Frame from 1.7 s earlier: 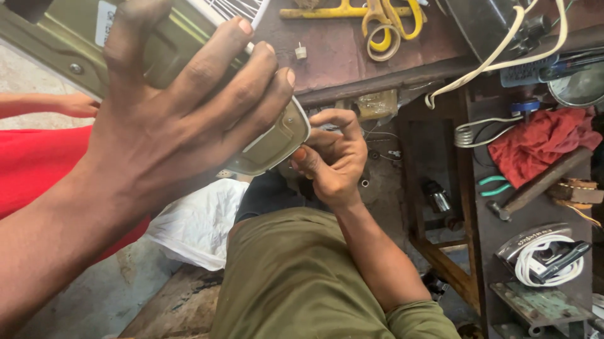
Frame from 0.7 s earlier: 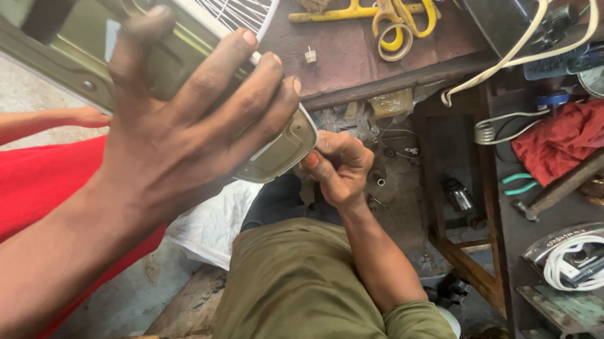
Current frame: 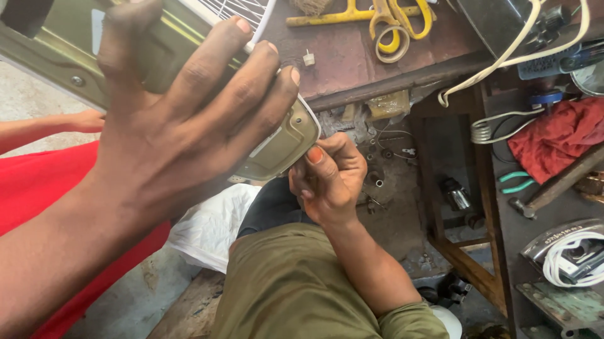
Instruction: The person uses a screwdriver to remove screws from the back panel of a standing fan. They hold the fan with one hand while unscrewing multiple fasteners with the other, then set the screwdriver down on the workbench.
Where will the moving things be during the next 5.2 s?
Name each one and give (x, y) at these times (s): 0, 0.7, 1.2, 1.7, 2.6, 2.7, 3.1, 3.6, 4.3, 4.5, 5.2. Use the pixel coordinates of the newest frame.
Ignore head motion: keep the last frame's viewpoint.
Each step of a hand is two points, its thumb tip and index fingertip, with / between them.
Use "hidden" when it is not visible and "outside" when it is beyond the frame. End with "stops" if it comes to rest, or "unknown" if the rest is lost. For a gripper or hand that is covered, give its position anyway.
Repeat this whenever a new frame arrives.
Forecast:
fan with pink base and blue blades: (165, 57) (184, 79) (170, 77) (185, 63) (206, 64) (200, 65) (178, 60) (180, 56) (183, 53) (188, 51) (188, 45)
yellow-handled screwdriver: (314, 164) (325, 131) (330, 146) (327, 153) (320, 167) (316, 168) (333, 182) (319, 192) (308, 182) (306, 185) (304, 190)
small white plastic foot with screw: (309, 59) (309, 59) (309, 59) (300, 94) (283, 158) (280, 160) (284, 162) (281, 165) (274, 162) (270, 162) (263, 165)
left hand: (230, 121)/(263, 94) (247, 129)/(286, 96) (282, 176)/(258, 142) (279, 176)/(241, 139) (277, 173)/(242, 135) (279, 167)/(247, 135) (282, 166)/(256, 135) (283, 163)/(257, 132) (289, 165)/(247, 133) (285, 166)/(243, 133) (281, 168)/(233, 135)
right hand: (319, 153)/(317, 152) (303, 141)/(299, 114) (301, 155)/(296, 148) (290, 73)/(288, 54) (309, 155)/(298, 145) (300, 156)/(292, 145) (337, 206)/(332, 163) (330, 213)/(315, 189) (343, 221)/(308, 180) (338, 220)/(308, 183) (335, 234)/(312, 190)

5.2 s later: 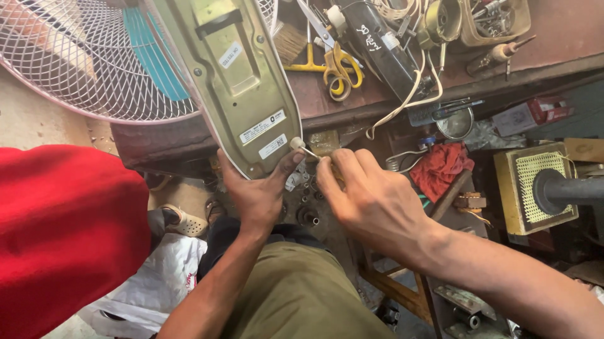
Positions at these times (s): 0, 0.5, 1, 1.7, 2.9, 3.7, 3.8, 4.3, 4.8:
fan with pink base and blue blades: (235, 68) (233, 68) (237, 69) (238, 66) (237, 68) (243, 72) (238, 72) (244, 82) (236, 78)
yellow-handled screwdriver: (323, 161) (322, 157) (321, 154) (329, 160) (321, 159) (339, 168) (319, 154) (323, 160) (319, 162)
small white plastic foot with screw: (296, 143) (294, 147) (289, 142) (286, 142) (282, 140) (296, 140) (297, 140) (307, 146) (306, 145)
left hand: (297, 154)/(253, 136) (292, 153)/(249, 135) (292, 151)/(247, 129) (289, 153)/(254, 131) (288, 152)/(247, 131) (289, 160)/(263, 130) (290, 162)/(271, 134) (294, 168)/(260, 129) (292, 169)/(271, 137)
right hand: (344, 191)/(330, 159) (339, 175)/(331, 154) (333, 171)/(332, 156) (341, 175)/(322, 151) (340, 172)/(323, 144) (335, 181)/(335, 156) (348, 181)/(339, 150) (345, 176)/(344, 155) (333, 189)/(341, 172)

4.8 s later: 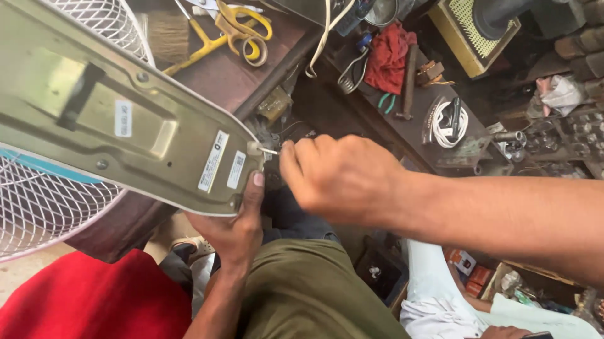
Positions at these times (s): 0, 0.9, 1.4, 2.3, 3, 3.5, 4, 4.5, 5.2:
fan with pink base and blue blades: (132, 124) (89, 117) (81, 169) (192, 70) (182, 74) (179, 74) (177, 81) stops
yellow-handled screwdriver: (277, 153) outside outside (297, 131) (284, 156) (277, 148) (294, 152) (286, 155) (292, 162)
small white plastic foot with screw: (254, 148) (235, 199) (229, 217) (267, 122) (258, 119) stops
small white plastic foot with screw: hidden hidden outside (274, 157) (256, 167) (253, 163) stops
left hand: (256, 174)/(214, 158) (227, 206)/(196, 199) (237, 236)/(196, 229) (272, 165)/(223, 151) (270, 168)/(218, 152) (269, 165)/(216, 149) (265, 161)/(217, 148) stops
right hand: (306, 168)/(303, 148) outside outside (285, 147)/(274, 142) (276, 150)/(256, 152) (263, 159)/(255, 150) (313, 153)/(298, 140) (309, 156)/(287, 149) (334, 163)/(284, 157)

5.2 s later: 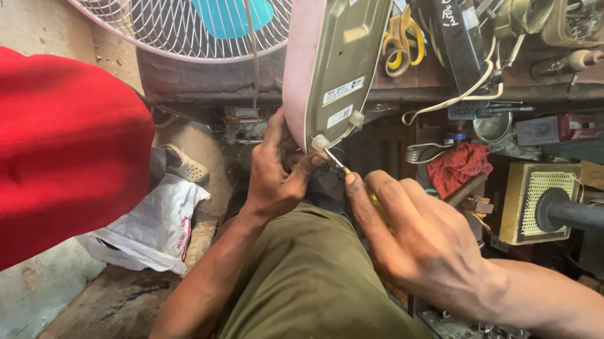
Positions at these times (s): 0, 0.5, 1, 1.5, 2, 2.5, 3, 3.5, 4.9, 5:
fan with pink base and blue blades: (340, 28) (342, 28) (344, 25) (342, 24) (345, 15) (348, 20) (341, 21) (335, 17) (343, 11) (342, 8)
yellow-handled screwdriver: (354, 178) (353, 166) (357, 168) (354, 166) (361, 163) (358, 163) (358, 162) (345, 156) (342, 152) (345, 157)
small white plastic foot with screw: (320, 142) (322, 141) (319, 142) (321, 142) (324, 142) (323, 138) (315, 138) stops
left hand: (326, 153)/(302, 104) (326, 153)/(302, 104) (325, 153)/(300, 101) (326, 153)/(298, 99) (328, 155)/(301, 100) (325, 150)/(294, 93) (317, 143)/(288, 87) (308, 139)/(284, 88) (312, 141)/(288, 90) (313, 141)/(289, 89)
right hand: (381, 215)/(356, 167) (381, 200)/(360, 162) (382, 188)/(362, 163) (367, 192)/(361, 157) (367, 182)/(370, 154) (362, 189)/(367, 155) (367, 181)/(353, 150) (350, 176)/(361, 165) (350, 162)/(366, 155) (351, 198)/(358, 153)

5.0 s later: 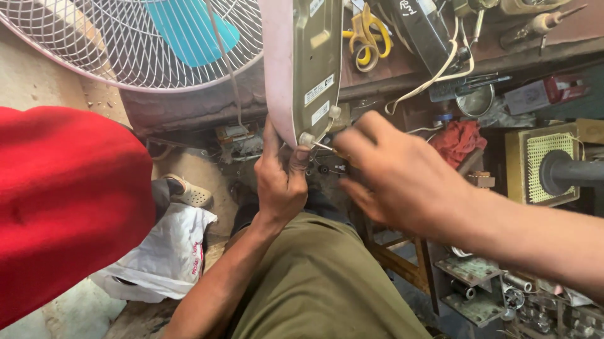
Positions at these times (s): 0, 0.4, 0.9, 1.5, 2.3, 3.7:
fan with pink base and blue blades: (302, 30) (304, 33) (302, 35) (305, 37) (304, 43) (307, 34)
left hand: (307, 145)/(275, 106) (307, 144)/(277, 107) (307, 146)/(276, 108) (311, 148)/(281, 108) (310, 152)/(280, 114) (313, 152)/(285, 118)
right hand: (350, 184)/(346, 145) (366, 175)/(347, 149) (346, 164)/(350, 144) (346, 168)/(344, 139) (356, 162)/(350, 143) (354, 174)/(360, 158)

